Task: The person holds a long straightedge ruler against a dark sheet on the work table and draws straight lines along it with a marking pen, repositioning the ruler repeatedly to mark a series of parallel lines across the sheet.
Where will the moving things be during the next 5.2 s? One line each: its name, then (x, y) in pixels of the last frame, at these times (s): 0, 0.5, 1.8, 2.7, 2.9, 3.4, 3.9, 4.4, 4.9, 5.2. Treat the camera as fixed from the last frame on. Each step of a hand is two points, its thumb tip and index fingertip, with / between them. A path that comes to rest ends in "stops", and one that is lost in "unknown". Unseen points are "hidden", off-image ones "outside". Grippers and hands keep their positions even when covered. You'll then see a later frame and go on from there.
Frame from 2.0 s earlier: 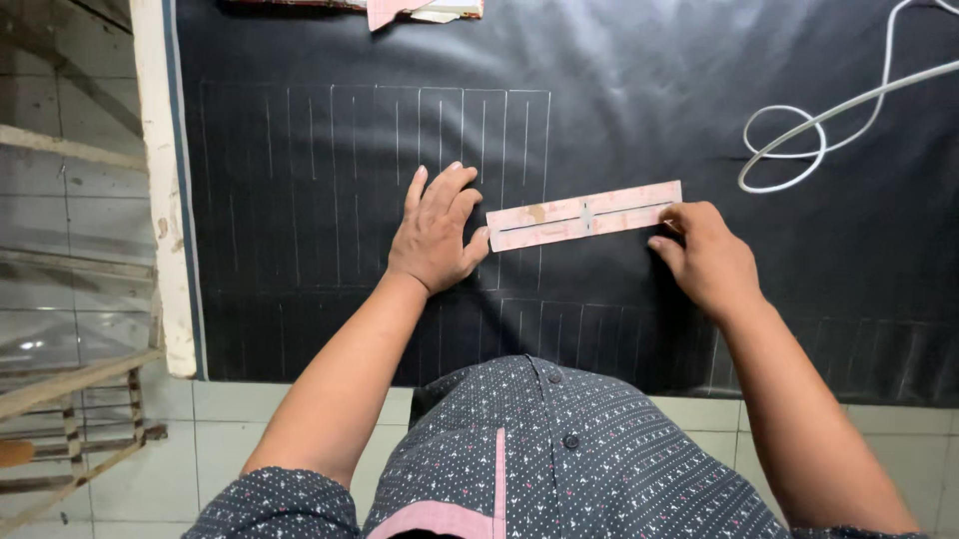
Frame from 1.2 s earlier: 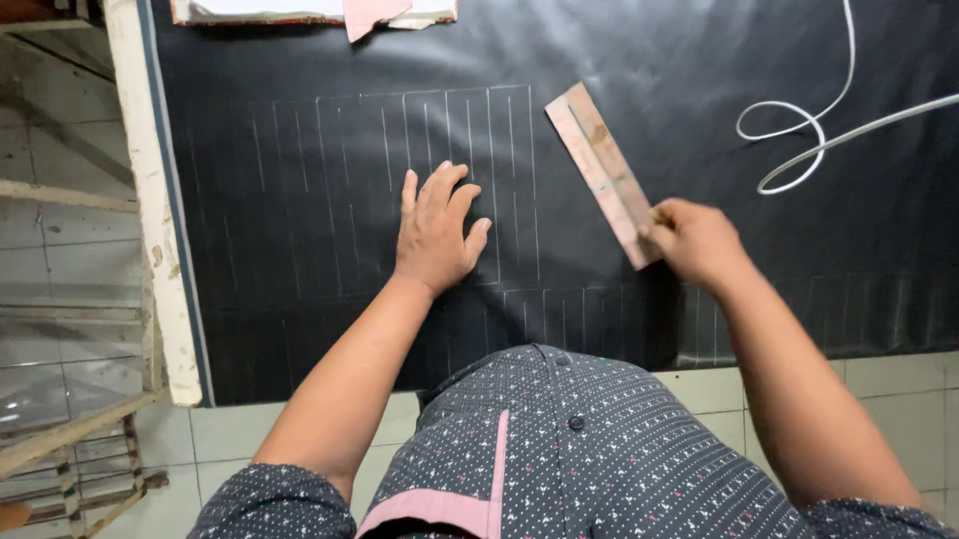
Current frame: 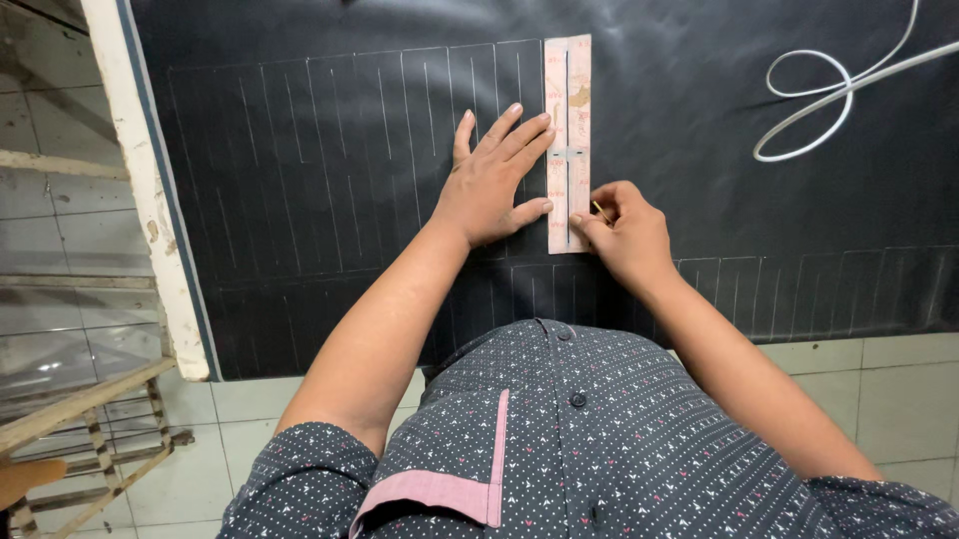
thin gold marking pen: (599, 210) (599, 213) (598, 216) (566, 36) (571, 35) (595, 92) (601, 251) (568, 259) (575, 204) (581, 100)
left hand: (548, 209)/(551, 131) (548, 215)/(551, 133) (553, 221)/(549, 139) (556, 228)/(567, 159) (557, 226)/(569, 159) (555, 225)/(567, 155) (550, 221)/(564, 153) (551, 220)/(563, 152) (553, 221)/(553, 162) (553, 223)/(554, 162)
right hand: (577, 217)/(596, 202) (578, 219)/(596, 182) (578, 223)/(593, 181) (577, 18)/(568, 20) (574, 27)/(577, 25) (597, 101)/(604, 95) (603, 257)/(605, 249) (576, 272)/(572, 260) (576, 217)/(579, 208) (584, 106)/(587, 102)

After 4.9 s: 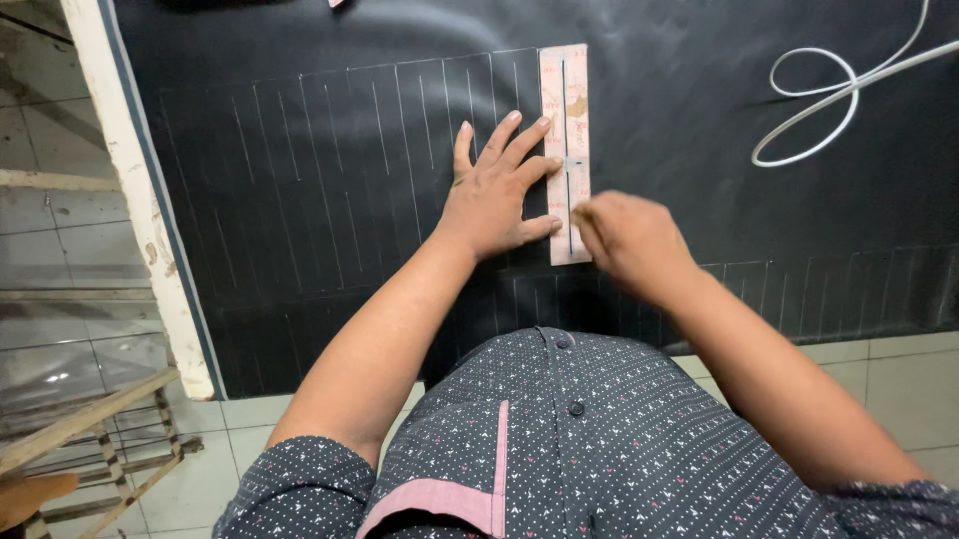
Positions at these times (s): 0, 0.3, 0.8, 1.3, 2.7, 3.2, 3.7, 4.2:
pink slotted ruler: (568, 156) (566, 157) (566, 158) (572, 159) (605, 151) (607, 152) stops
thin gold marking pen: (577, 211) (580, 105) (571, 117) (643, 208) (636, 233) (635, 233) (646, 177) (609, 37)
left hand: (555, 227)/(553, 168) (555, 229)/(554, 167) (554, 230)/(552, 169) (551, 233)/(550, 143) (578, 227)/(587, 142) (587, 240)/(598, 157) (586, 239)/(595, 159) (585, 244)/(610, 133)
right hand: (578, 224)/(581, 215) (583, 112)/(586, 107) (564, 129)/(576, 125) (633, 220)/(633, 191) (617, 260)/(627, 207) (618, 261)/(626, 208) (650, 185)/(644, 174) (627, 24)/(616, 29)

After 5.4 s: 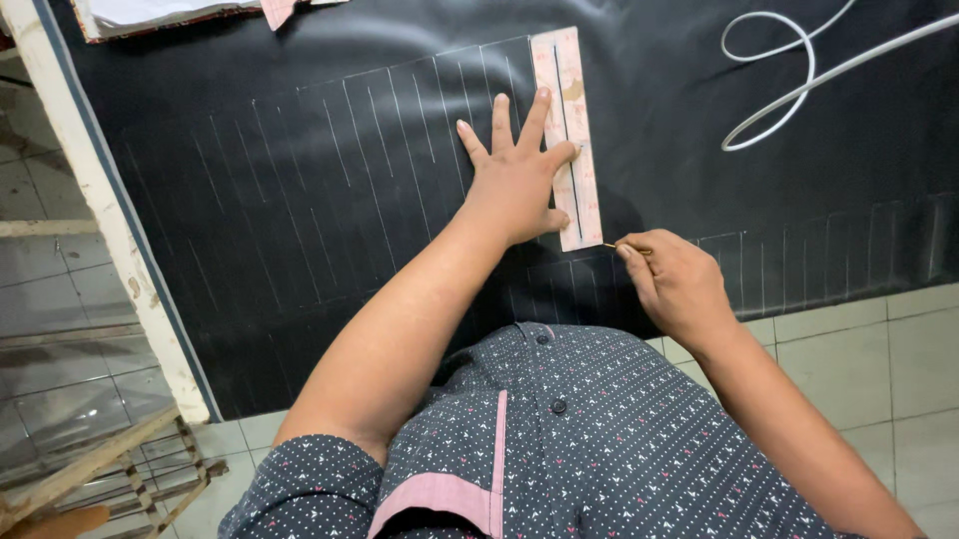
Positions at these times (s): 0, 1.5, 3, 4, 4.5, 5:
pink slotted ruler: (568, 139) (571, 145) (547, 137) (607, 125) stops
thin gold marking pen: (620, 247) (575, 50) (682, 185) (655, 196) stops
left hand: (561, 227)/(572, 156) (559, 228)/(551, 147) (544, 197)/(529, 131) (584, 195)/(585, 115) (585, 196)/(585, 115) (599, 212)/(589, 119)
right hand: (622, 250)/(623, 245) (576, 50)/(579, 42) (681, 184)/(681, 155) (640, 234)/(640, 172) (638, 234)/(634, 176) (638, 235)/(635, 178)

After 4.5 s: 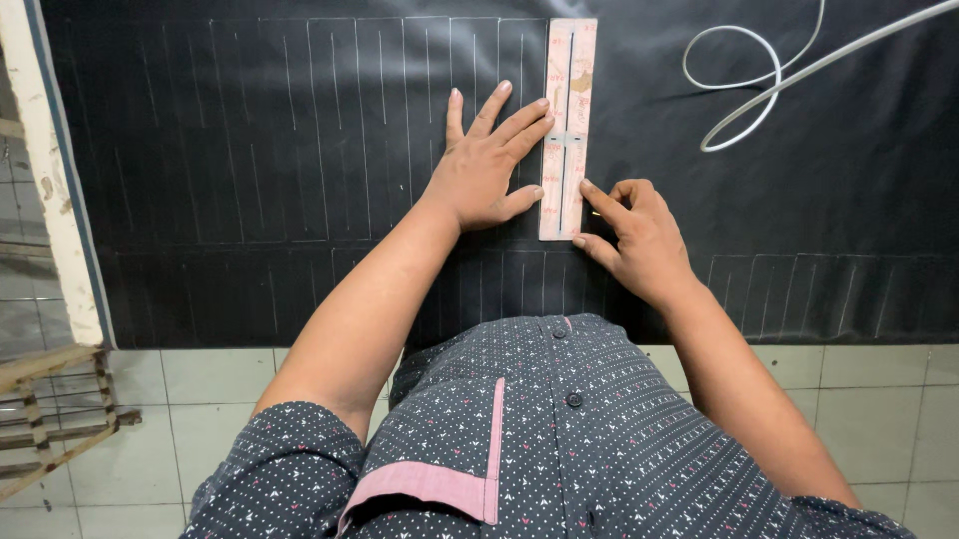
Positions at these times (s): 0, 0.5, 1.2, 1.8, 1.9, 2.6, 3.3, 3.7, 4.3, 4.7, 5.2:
thin gold marking pen: (596, 213) (596, 214) (611, 90) (572, 19) (582, 20) (584, 163) (611, 32) (589, 215) (594, 248) (582, 228) (577, 127)
left hand: (535, 196)/(548, 117) (546, 215)/(551, 122) (545, 218)/(558, 127) (543, 220)/(575, 101) (545, 219)/(576, 99) (542, 214)/(576, 102) (541, 219)/(583, 101) (539, 217)/(579, 102) (541, 215)/(572, 100) (542, 213)/(558, 110) (543, 215)/(558, 115)
right hand: (579, 243)/(584, 186) (579, 245)/(584, 188) (614, 99)/(612, 90) (583, 6)/(577, 9) (589, 11)/(592, 11) (584, 167)/(589, 159) (611, 29)/(614, 28) (589, 221)/(595, 214) (591, 250)/(592, 243) (580, 236)/(580, 230) (577, 132)/(583, 129)

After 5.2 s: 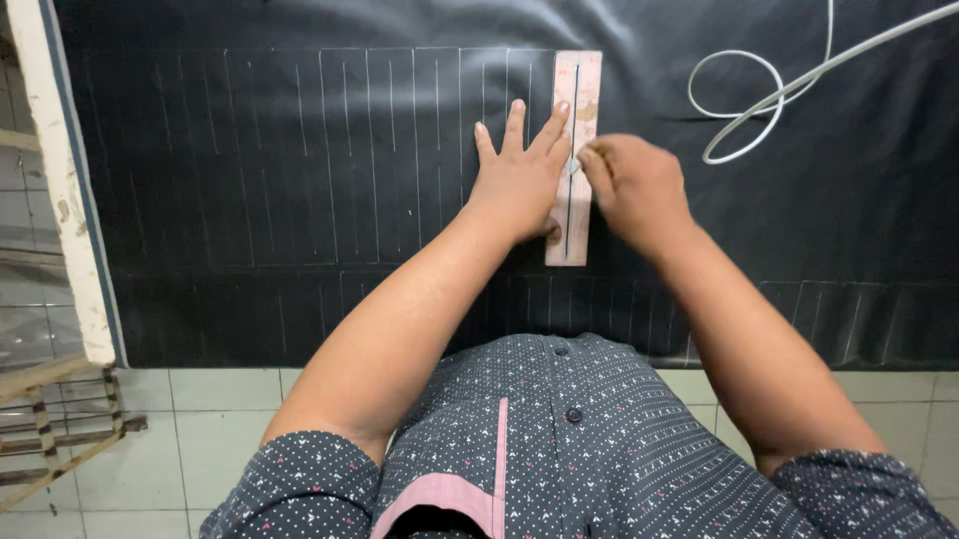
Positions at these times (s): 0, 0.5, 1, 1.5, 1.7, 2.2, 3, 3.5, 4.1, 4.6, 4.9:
pink slotted ruler: (572, 159) (574, 160) (570, 159) (598, 163) (612, 161) (610, 158) (609, 162) (608, 167) (610, 165) stops
thin gold marking pen: (584, 151) (597, 63) (582, 152) (640, 206) (639, 219) (634, 223) (638, 216) (636, 49) (657, 52) (637, 247) (641, 271)
left hand: (549, 236)/(565, 137) (550, 239)/(565, 141) (546, 232)/(563, 136) (567, 237)/(586, 136) (577, 239)/(596, 139) (574, 235)/(592, 138) (579, 240)/(592, 139) (580, 221)/(612, 118) (577, 241)/(621, 126) (577, 235)/(621, 128) (576, 235)/(612, 126)
right hand: (584, 156)/(590, 153) (596, 65)/(598, 61) (579, 154)/(583, 150) (621, 230)/(634, 188) (617, 263)/(633, 194) (613, 271)/(626, 194) (626, 236)/(631, 192) (648, 28)/(635, 31) (658, 40)/(661, 41) (637, 248)/(640, 241) (639, 276)/(638, 269)

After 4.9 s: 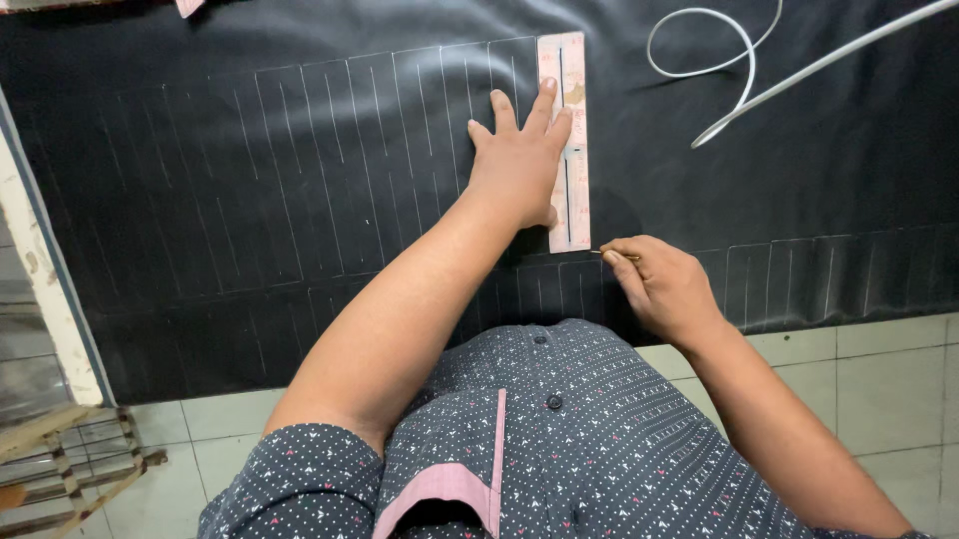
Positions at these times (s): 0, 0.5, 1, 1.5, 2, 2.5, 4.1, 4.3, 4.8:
pink slotted ruler: (566, 142) (566, 143) (567, 146) (569, 148) (567, 146) (553, 139) (533, 151) (536, 150) (542, 148)
thin gold marking pen: (611, 252) (592, 241) (583, 145) (584, 48) (573, 144) (686, 239) hidden (888, 211) (747, 210)
looped white cable: (727, 79) (727, 79) (727, 79) (727, 79) (727, 79) (727, 79) hidden (953, 235) outside
left hand: (544, 223)/(565, 109) (548, 225)/(556, 117) (554, 207)/(557, 116) (548, 214)/(555, 126) (552, 223)/(558, 116) (533, 222)/(536, 116) (520, 236)/(515, 130) (521, 236)/(519, 127) (526, 231)/(521, 124)
right hand: (609, 257)/(609, 249) (594, 247)/(591, 238) (579, 155)/(585, 146) (584, 49)/(585, 43) (570, 145)/(580, 143) (685, 240)/(687, 216) outside (872, 213)/(878, 195) (733, 219)/(720, 203)

